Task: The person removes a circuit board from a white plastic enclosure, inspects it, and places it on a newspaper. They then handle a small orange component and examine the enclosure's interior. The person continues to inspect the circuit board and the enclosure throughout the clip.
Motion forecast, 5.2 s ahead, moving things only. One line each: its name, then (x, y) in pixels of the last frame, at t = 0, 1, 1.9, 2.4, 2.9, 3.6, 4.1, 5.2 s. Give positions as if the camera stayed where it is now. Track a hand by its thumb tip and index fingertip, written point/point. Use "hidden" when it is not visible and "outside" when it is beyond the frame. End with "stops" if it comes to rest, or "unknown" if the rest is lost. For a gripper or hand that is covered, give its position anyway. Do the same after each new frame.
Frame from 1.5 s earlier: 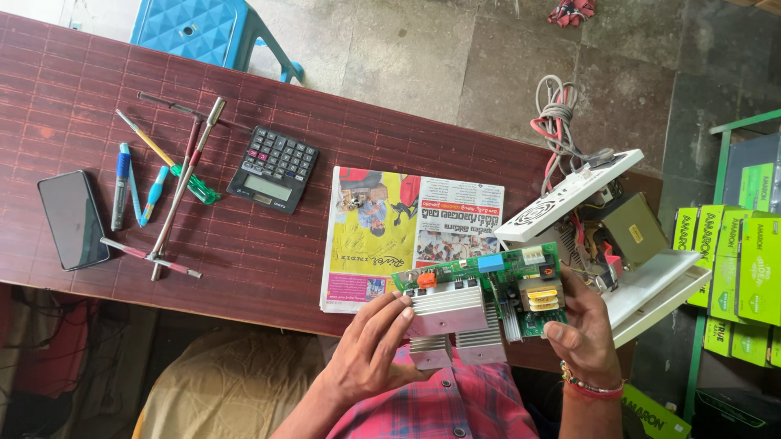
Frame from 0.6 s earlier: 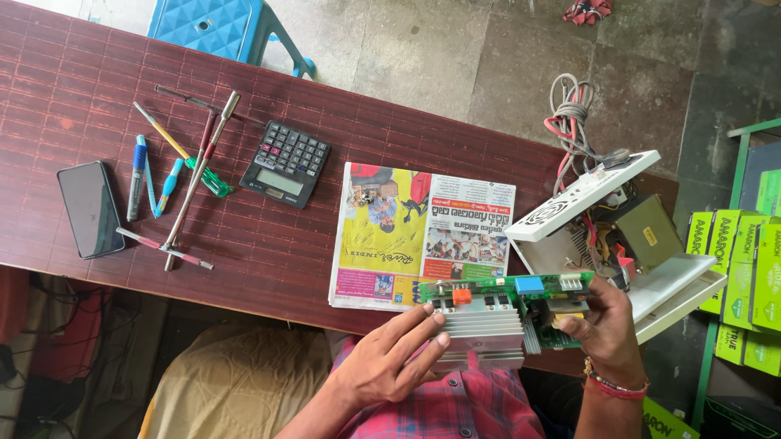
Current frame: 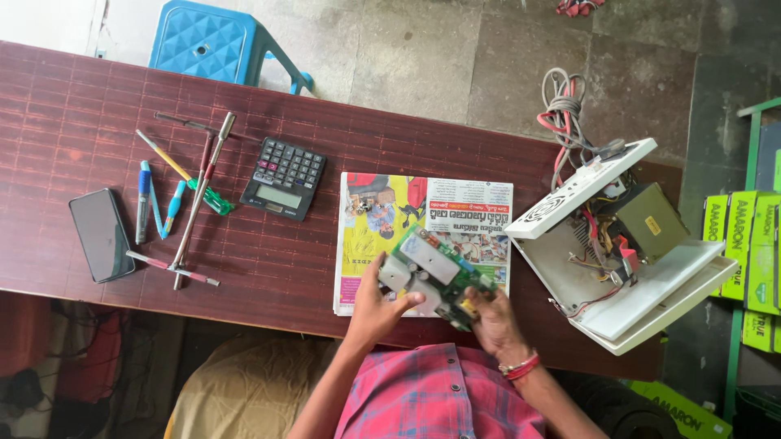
small orange blade fuse: hidden hidden hidden hidden hidden hidden (478, 223) (539, 296)
left hand: (426, 298)/(382, 251) (408, 242)/(386, 223) (448, 275)/(421, 222) (447, 282)/(421, 222) (446, 280)/(421, 222) (447, 285)/(424, 223) (446, 280)/(424, 224) (447, 278)/(421, 228)
right hand: (472, 290)/(464, 280) (464, 271)/(463, 258) (444, 244)/(436, 238) (445, 242)/(436, 237) (444, 245)/(436, 236) (453, 225)/(443, 222) (480, 233)/(480, 212) (520, 302)/(554, 281)

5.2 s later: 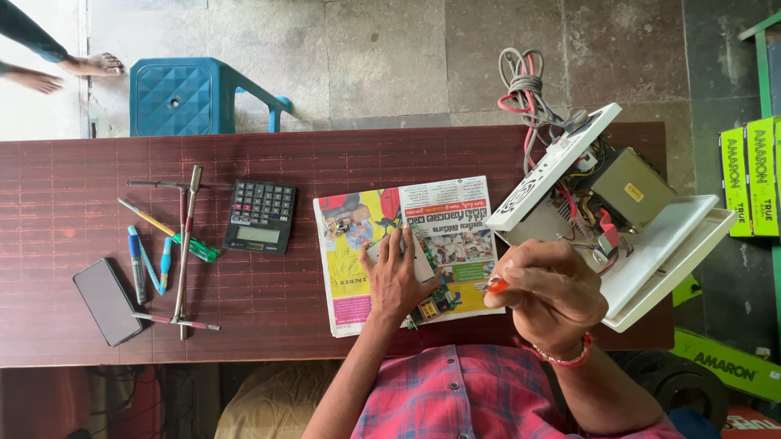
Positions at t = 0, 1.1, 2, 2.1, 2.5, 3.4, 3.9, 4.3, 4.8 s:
small orange blade fuse: (498, 285) (463, 222) stops
right hand: (482, 294)/(507, 269) (434, 250)/(422, 238) (433, 245)/(426, 240) (433, 244)/(425, 238) (431, 246)/(426, 240) (429, 246)/(424, 241) (432, 253)/(426, 246) (426, 247)/(421, 241) (432, 258)/(425, 245)

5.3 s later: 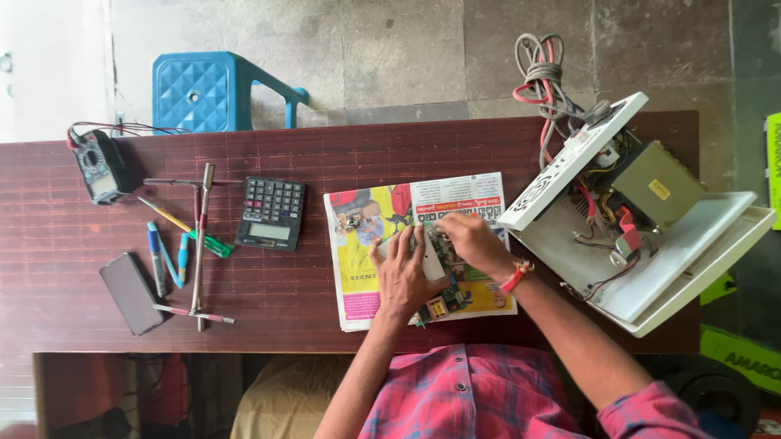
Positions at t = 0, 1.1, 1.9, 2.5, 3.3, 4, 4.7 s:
small orange blade fuse: hidden (512, 292) (511, 323) (480, 325) (474, 310) (483, 300) (485, 308)
left hand: (450, 281)/(419, 226) (453, 278)/(421, 235) (462, 344)/(452, 331) (469, 334)/(468, 330) (465, 311)/(463, 314) (473, 321)/(474, 307) (468, 323)/(471, 309)
right hand: (441, 228)/(436, 223) (523, 306)/(525, 288) (519, 342)/(528, 319) (492, 324)/(485, 314) (486, 324)/(484, 306) (495, 309)/(489, 289) (496, 321)/(488, 296)

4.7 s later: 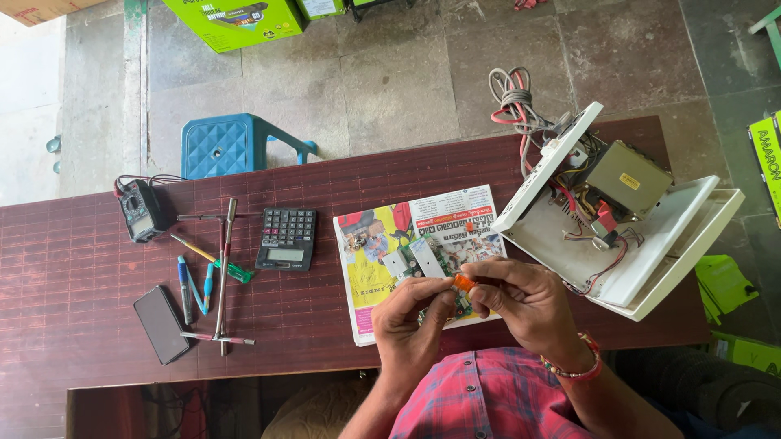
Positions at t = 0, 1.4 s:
left hand: (451, 295)/(451, 282) (416, 289)/(373, 260)
right hand: (476, 293)/(467, 273) (441, 265)/(432, 253)

